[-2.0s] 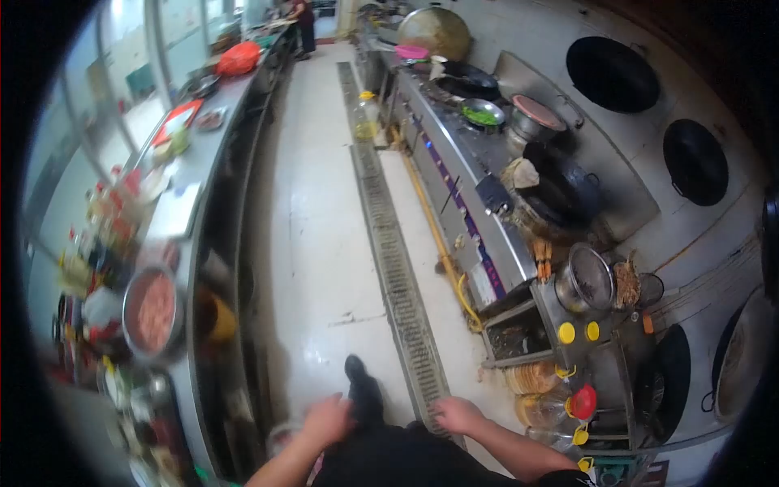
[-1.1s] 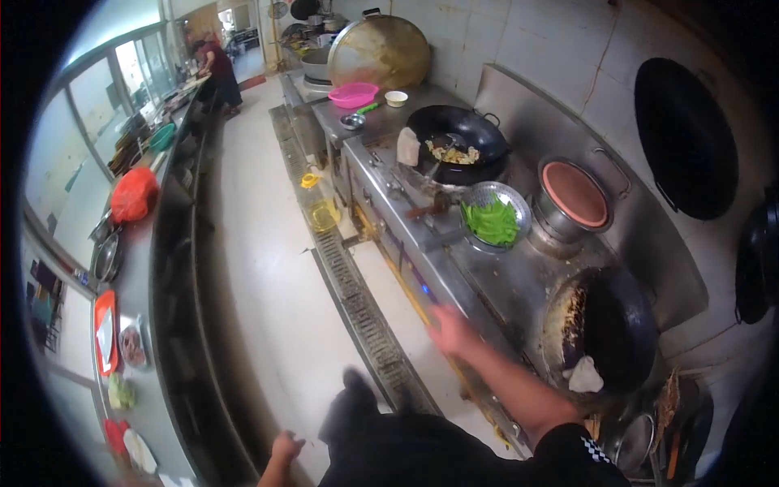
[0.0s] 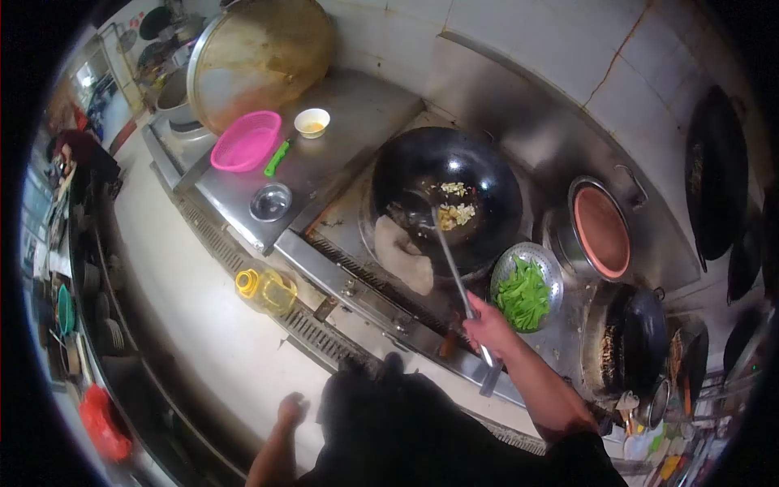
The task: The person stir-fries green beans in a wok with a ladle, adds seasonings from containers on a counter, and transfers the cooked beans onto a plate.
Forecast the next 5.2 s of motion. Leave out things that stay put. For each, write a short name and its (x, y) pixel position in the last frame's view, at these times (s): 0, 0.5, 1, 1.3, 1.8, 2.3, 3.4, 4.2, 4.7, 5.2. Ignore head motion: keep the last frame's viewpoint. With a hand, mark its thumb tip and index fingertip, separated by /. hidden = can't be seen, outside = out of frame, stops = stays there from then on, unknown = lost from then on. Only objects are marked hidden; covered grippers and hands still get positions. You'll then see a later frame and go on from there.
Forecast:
long steel ladle: (448, 258) (442, 240) (483, 261) (542, 298) (585, 296) (518, 245) (511, 261) (589, 300) (599, 321) (549, 300)
perforated steel skimmer: (526, 289) (526, 289) (526, 289) (527, 292) (532, 260) (419, 139) (433, 142) (495, 174) (539, 300) (532, 298)
green beans: (523, 295) (523, 295) (523, 295) (523, 299) (523, 269) (446, 201) (451, 215) stops
chopped garlic and aromatics: (454, 211) (425, 210) (439, 219) (437, 218) (437, 218) (437, 218) hidden hidden hidden hidden
left hand: (308, 402)/(301, 397) (301, 350)/(296, 345) (474, 390)/(470, 389) (504, 385)/(508, 380) (481, 368)/(485, 354) (377, 250)/(371, 230) (373, 258)/(371, 241) (421, 304)/(418, 283) (497, 358)/(487, 363) (387, 354)/(384, 358)
right hand: (468, 323)/(468, 291) (445, 312)/(455, 285) (469, 315)/(480, 284) (519, 387)/(528, 355) (569, 397)/(584, 362) (526, 314)/(522, 281) (515, 320)/(507, 287) (547, 370)/(566, 342) (569, 405)/(583, 379) (555, 382)/(562, 352)

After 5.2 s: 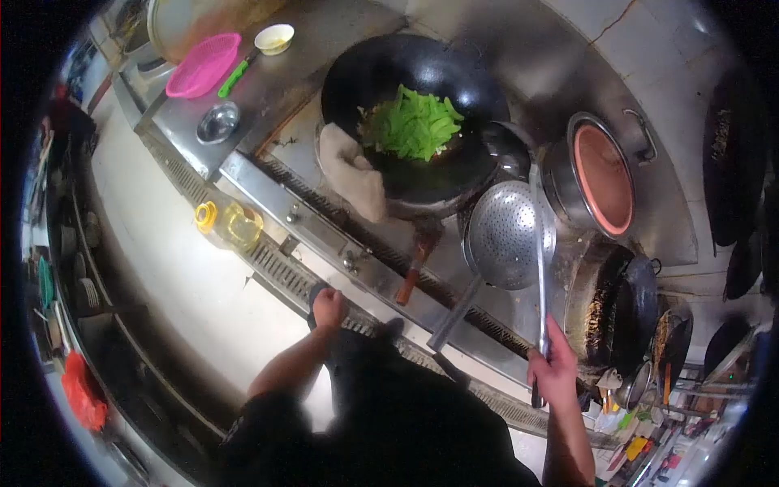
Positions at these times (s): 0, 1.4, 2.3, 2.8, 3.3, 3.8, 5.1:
long steel ladle: (539, 243) (412, 181) (429, 189) (424, 209) (421, 209) (420, 188) (434, 178)
green beans: (416, 123) (421, 99) (437, 105) (410, 118) (399, 132) (416, 122) (424, 100)
black wok: (415, 119) (378, 141) (381, 145) (394, 118) (400, 116) (401, 123) (385, 138)
beige cloth: (351, 172) (307, 249) (309, 247) (316, 191) (328, 170) (331, 217) (312, 238)
chopped garlic and aromatics: hidden (351, 160) (422, 106) hidden hidden hidden (364, 155)
left hand: (340, 294)/(337, 298) (319, 239)/(325, 237) (321, 232)/(329, 230) (318, 186)/(327, 195) (338, 182)/(341, 192) (334, 219)/(342, 224) (314, 236)/(319, 236)
right hand: (536, 356)/(549, 316) (429, 317)/(444, 264) (450, 320)/(464, 267) (456, 330)/(463, 276) (439, 319)/(450, 268) (447, 307)/(455, 258) (462, 311)/(473, 259)

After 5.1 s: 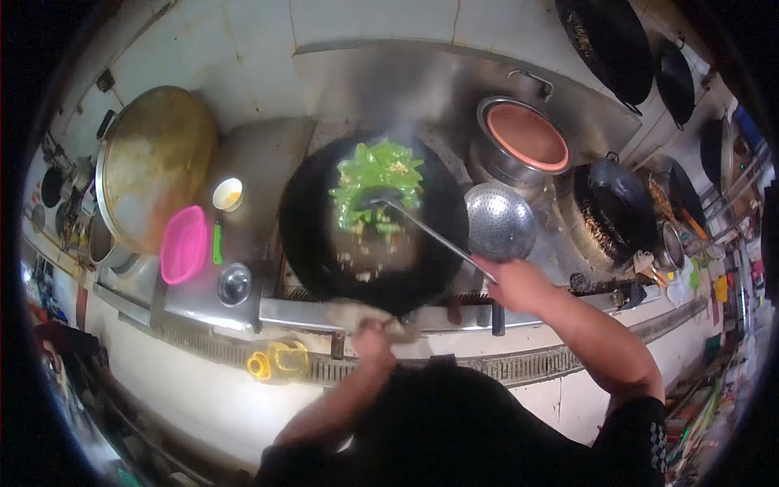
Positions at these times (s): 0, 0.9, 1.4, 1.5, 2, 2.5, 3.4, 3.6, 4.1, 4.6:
long steel ladle: (428, 230) (518, 163) (564, 161) (567, 162) (537, 180) (384, 219) (549, 156) (558, 162) (580, 160) (525, 174)
green beans: (377, 180) (381, 202) stops
black wok: (374, 224) (377, 195) stops
beige cloth: (370, 320) (363, 260) (367, 261) (366, 261) (368, 262) (369, 257) (376, 262) stops
chopped garlic and aromatics: (369, 243) (355, 201) stops
left hand: (371, 317)/(374, 316) (364, 251)/(370, 249) (371, 249)/(377, 247) (370, 250)/(376, 248) (374, 260)/(371, 256) (373, 253)/(373, 253) (380, 253)/(385, 256) (379, 256)/(382, 257) (380, 256)/(381, 253) (380, 248)/(384, 247)
right hand: (495, 288)/(481, 257) (539, 256)/(540, 229) (577, 194)/(573, 189) (584, 187)/(580, 184) (590, 212)/(575, 207) (399, 248)/(395, 239) (570, 211)/(568, 187) (569, 203)/(567, 192) (598, 184)/(592, 180) (576, 208)/(561, 200)

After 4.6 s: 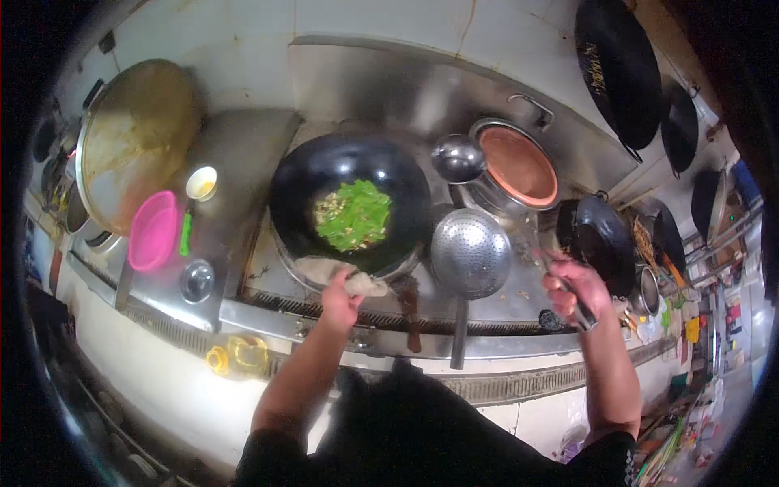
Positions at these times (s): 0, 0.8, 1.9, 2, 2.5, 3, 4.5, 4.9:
long steel ladle: (509, 219) (427, 251) (446, 272) (468, 290) (487, 293) (454, 265) outside (656, 449)
left hand: (344, 269)/(349, 268) (299, 380)/(300, 381) (351, 380)/(346, 378) (353, 373)/(343, 367) (341, 374)/(329, 350) (339, 380)/(325, 361) outside (655, 445)/(652, 446)
right hand: (557, 266)/(543, 253) (458, 297)/(457, 276) (469, 365)/(474, 361) (475, 380)/(479, 378) (484, 381)/(487, 377) (464, 364)/(464, 358) outside (633, 481)/(630, 481)

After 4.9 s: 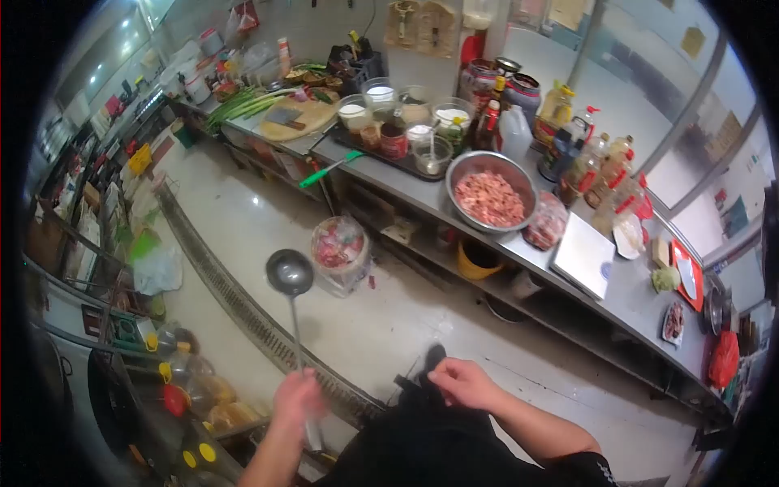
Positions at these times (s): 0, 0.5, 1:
long steel ladle: (297, 335) (228, 195) (263, 128)
left hand: (311, 382)/(312, 371) (214, 238)/(222, 233) (227, 151)/(238, 154)
right hand: (432, 374)/(438, 384) (341, 175)/(348, 183) (393, 90)/(403, 91)

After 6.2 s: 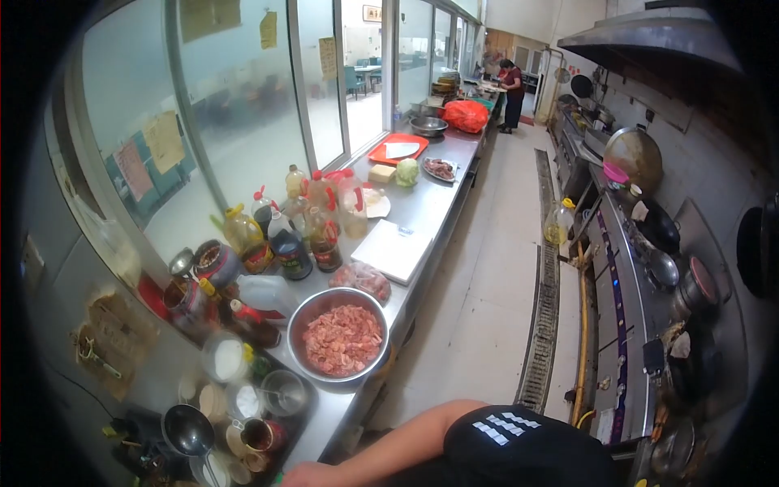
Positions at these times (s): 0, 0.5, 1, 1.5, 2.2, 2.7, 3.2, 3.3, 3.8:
long steel ladle: hidden hidden outside outside outside outside outside (210, 486) (204, 474)
small metal seasoning spoon: hidden hidden hidden (177, 415) (181, 423) (178, 446) (195, 401) (200, 402) (183, 390)

